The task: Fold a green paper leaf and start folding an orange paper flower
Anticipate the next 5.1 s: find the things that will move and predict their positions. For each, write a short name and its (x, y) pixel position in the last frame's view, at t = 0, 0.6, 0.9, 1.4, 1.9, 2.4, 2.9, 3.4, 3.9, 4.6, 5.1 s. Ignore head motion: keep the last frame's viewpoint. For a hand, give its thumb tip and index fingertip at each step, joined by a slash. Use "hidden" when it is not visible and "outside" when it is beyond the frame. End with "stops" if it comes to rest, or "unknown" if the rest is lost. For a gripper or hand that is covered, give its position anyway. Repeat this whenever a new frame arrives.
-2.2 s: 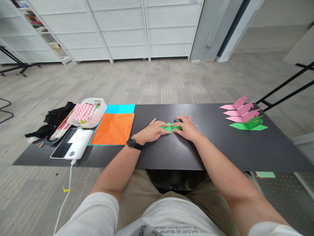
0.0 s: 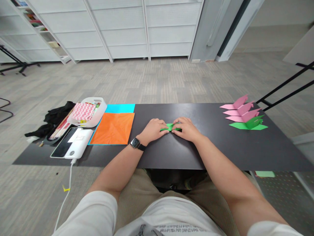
right hand: (173, 131)/(173, 132) (174, 131)/(175, 132) (174, 130)/(175, 131) (174, 131)/(173, 128) (175, 131)/(172, 125) (175, 130)/(172, 127) (174, 131)/(171, 128) (174, 131)/(171, 128) (174, 131)/(171, 128) (173, 128)/(172, 129) (173, 128)/(172, 126)

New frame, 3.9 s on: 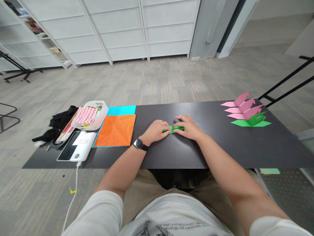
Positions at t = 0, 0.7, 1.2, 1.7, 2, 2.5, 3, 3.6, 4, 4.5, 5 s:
green folded origami paper: (172, 129) (172, 129) (173, 130) (173, 129) (172, 127) (173, 122) (169, 117) (169, 120) (170, 120) (171, 123) (172, 122)
left hand: (170, 132)/(171, 132) (171, 128)/(170, 129) (170, 128)/(171, 129) (170, 128)/(170, 128) (170, 128)/(171, 124) (169, 125)/(169, 124) (165, 120)/(166, 121) (168, 124)/(169, 120) (170, 124)/(171, 120) (170, 124)/(173, 123) (172, 124)/(171, 124)
right hand: (175, 131)/(173, 128) (174, 128)/(173, 129) (175, 127)/(173, 126) (174, 127)/(173, 126) (175, 126)/(174, 126) (175, 123)/(174, 118) (172, 125)/(174, 120) (174, 124)/(171, 123) (175, 125)/(172, 123) (175, 123)/(173, 120) (175, 124)/(174, 124)

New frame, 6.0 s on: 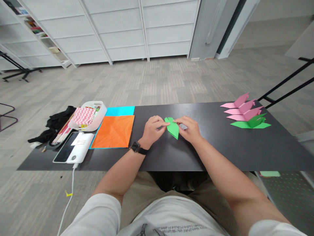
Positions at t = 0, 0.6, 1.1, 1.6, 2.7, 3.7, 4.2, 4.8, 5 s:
left hand: (166, 124)/(169, 125) (166, 129)/(170, 129) (169, 132)/(172, 126) (171, 130)/(172, 125) (169, 128)/(171, 121) (170, 129)/(172, 121) (167, 137)/(172, 132) (167, 133)/(170, 132) (169, 132)/(170, 130)
right hand: (176, 124)/(172, 123) (174, 129)/(172, 129) (172, 131)/(169, 126) (172, 130)/(169, 126) (172, 130)/(168, 124) (174, 130)/(170, 128) (178, 130)/(171, 129) (175, 131)/(173, 131) (176, 130)/(173, 131)

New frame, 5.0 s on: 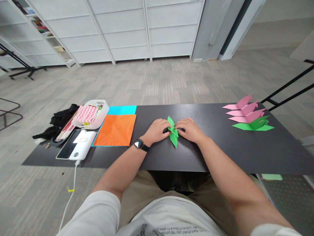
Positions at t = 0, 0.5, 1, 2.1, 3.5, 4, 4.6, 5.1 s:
green folded origami paper: (173, 131) (172, 132) (172, 132) (172, 131) (172, 131) (172, 131) (172, 130) (171, 121)
left hand: (170, 132)/(171, 130) (172, 132)/(170, 130) (171, 129)/(168, 130) (170, 129)/(170, 126) (170, 129)/(170, 124) (170, 129)/(169, 122) (170, 128)/(166, 117) (170, 122)/(166, 123)
right hand: (177, 130)/(174, 131) (174, 130)/(173, 131) (174, 129)/(176, 131) (174, 128)/(174, 124) (175, 125)/(175, 123) (176, 124)/(174, 124) (173, 125)/(174, 126) (177, 121)/(176, 119)

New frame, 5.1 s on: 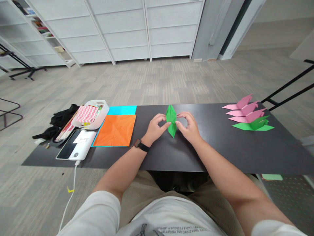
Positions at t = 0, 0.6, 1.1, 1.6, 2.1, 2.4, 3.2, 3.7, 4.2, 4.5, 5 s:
left hand: (170, 122)/(166, 123) (169, 124)/(169, 123) (168, 123)/(170, 123) (168, 124)/(169, 121) (170, 124)/(166, 115) (172, 125)/(170, 121) (173, 127)/(170, 125) (170, 125)/(169, 125) (171, 125)/(169, 122) stops
right hand: (177, 121)/(176, 119) (178, 125)/(174, 121) (178, 125)/(175, 123) (178, 123)/(174, 122) (174, 124)/(177, 117) (174, 124)/(176, 124) (174, 125)/(175, 124) (175, 125)/(175, 126) (176, 125)/(175, 126) (173, 128)/(171, 119) (176, 123)/(176, 125)

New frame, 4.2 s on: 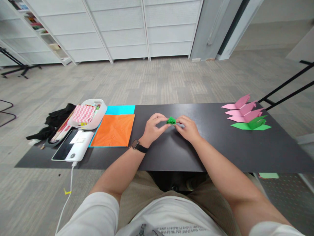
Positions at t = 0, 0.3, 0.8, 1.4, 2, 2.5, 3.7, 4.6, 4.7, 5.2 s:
green folded origami paper: (171, 121) (171, 121) (172, 122) (171, 121) (170, 121) (170, 122) (170, 127) (170, 129) stops
left hand: (170, 124)/(169, 122) (169, 123)/(167, 124) (170, 124)/(169, 122) (167, 122)/(167, 122) (166, 122)/(166, 123) (166, 122)/(166, 123) (166, 127)/(163, 128) (169, 124)/(167, 124) stops
right hand: (175, 125)/(174, 125) (172, 128)/(170, 119) (176, 122)/(176, 125) (176, 122)/(175, 123) (175, 123)/(173, 122) (173, 125)/(172, 123) (174, 126)/(174, 123) (173, 124)/(175, 127) (173, 125)/(174, 127) (180, 120)/(180, 112)

